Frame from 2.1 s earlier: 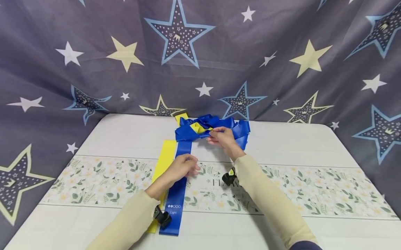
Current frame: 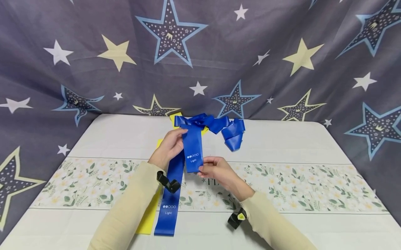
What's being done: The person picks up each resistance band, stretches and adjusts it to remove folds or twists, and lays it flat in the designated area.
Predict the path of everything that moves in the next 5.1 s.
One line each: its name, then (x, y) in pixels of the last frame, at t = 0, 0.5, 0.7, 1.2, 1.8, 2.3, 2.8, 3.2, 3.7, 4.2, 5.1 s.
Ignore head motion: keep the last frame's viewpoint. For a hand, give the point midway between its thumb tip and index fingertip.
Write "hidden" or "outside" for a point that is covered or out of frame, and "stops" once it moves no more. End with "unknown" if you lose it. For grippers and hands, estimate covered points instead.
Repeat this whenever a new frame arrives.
blue resistance band: (192, 135) (193, 143) (193, 148) (192, 158) (192, 169) (194, 171) (194, 171) (196, 172) (198, 175) (198, 178) (198, 181)
left hand: (184, 129) (182, 129) (182, 128) (180, 128) (181, 130) (181, 128) (179, 127) (186, 124) (189, 128) (188, 131) (191, 134)
right hand: (195, 166) (197, 178) (197, 182) (196, 196) (200, 211) (204, 215) (205, 218) (207, 220) (206, 224) (205, 226) (197, 225)

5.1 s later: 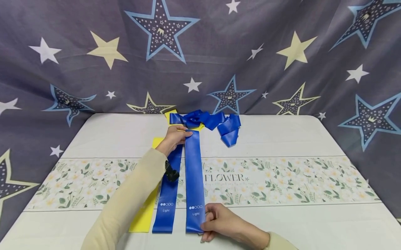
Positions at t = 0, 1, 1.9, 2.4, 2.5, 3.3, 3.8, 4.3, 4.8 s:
yellow resistance band: (198, 128) (198, 128) (198, 128) (198, 128) (198, 128) (181, 130) (181, 130) (182, 126) (183, 124)
left hand: (186, 132) (187, 135) (180, 128) (169, 129) (167, 129) (171, 133) (172, 130) (175, 120) (176, 118)
right hand: (194, 222) (192, 231) (193, 237) (193, 237) (193, 237) (201, 218) (199, 211) (197, 197) (191, 164)

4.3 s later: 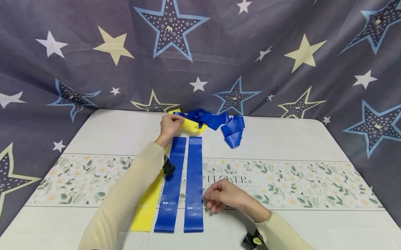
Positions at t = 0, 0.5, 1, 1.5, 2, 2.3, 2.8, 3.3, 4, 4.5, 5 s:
left hand: (180, 119) (180, 117) (177, 119) (175, 122) (177, 127) (176, 121) (182, 120) (185, 116) (183, 115) (185, 127) (178, 129)
right hand: (200, 198) (194, 164) (190, 135) (194, 128) (191, 122) (191, 119) (189, 130) (194, 128) (191, 128) (197, 120) (191, 126)

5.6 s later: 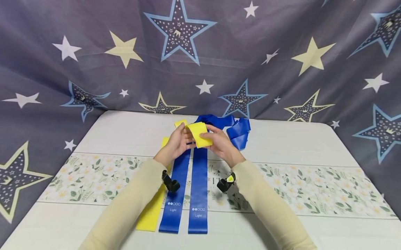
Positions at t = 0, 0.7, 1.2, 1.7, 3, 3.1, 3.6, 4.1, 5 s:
yellow resistance band: (196, 130) (194, 132) (196, 144) (195, 154) (201, 154) (200, 154) (206, 153) (211, 151) (214, 149)
left hand: (187, 126) (188, 111) (188, 113) (189, 114) (173, 121) (171, 122) (163, 132) (164, 140) (166, 142)
right hand: (196, 129) (194, 149) (193, 163) (194, 180) (222, 185) (225, 183) (241, 167) (254, 154) (255, 155)

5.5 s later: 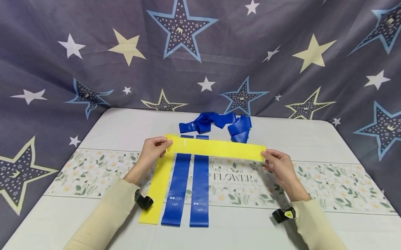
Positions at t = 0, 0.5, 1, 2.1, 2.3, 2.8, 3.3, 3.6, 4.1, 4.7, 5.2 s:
yellow resistance band: (215, 148) (220, 157) (222, 164) (225, 174) (223, 175) (220, 175) (219, 179) stops
left hand: (168, 142) (173, 162) (179, 181) (205, 218) (206, 222) (208, 225) (208, 227) (210, 228) (210, 229) (209, 226) (206, 203)
right hand: (258, 151) (259, 149) (257, 141) (237, 130) (232, 130) (221, 131) (215, 136) (215, 137) (216, 137) (220, 133) (222, 134)

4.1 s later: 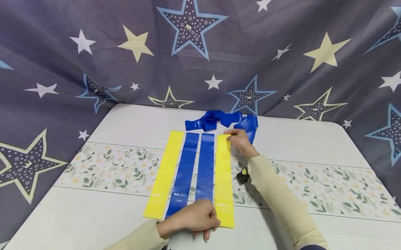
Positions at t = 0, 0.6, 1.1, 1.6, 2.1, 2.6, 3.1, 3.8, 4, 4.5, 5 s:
left hand: (213, 227) (213, 224) (210, 201) (205, 175) (196, 155) (185, 133) (184, 125) (189, 126) (189, 125) (193, 122) (197, 109)
right hand: (222, 136) (226, 132) (228, 133) (227, 139) (224, 146) (221, 151) (218, 156) (214, 154) (215, 154) (215, 154) (209, 149)

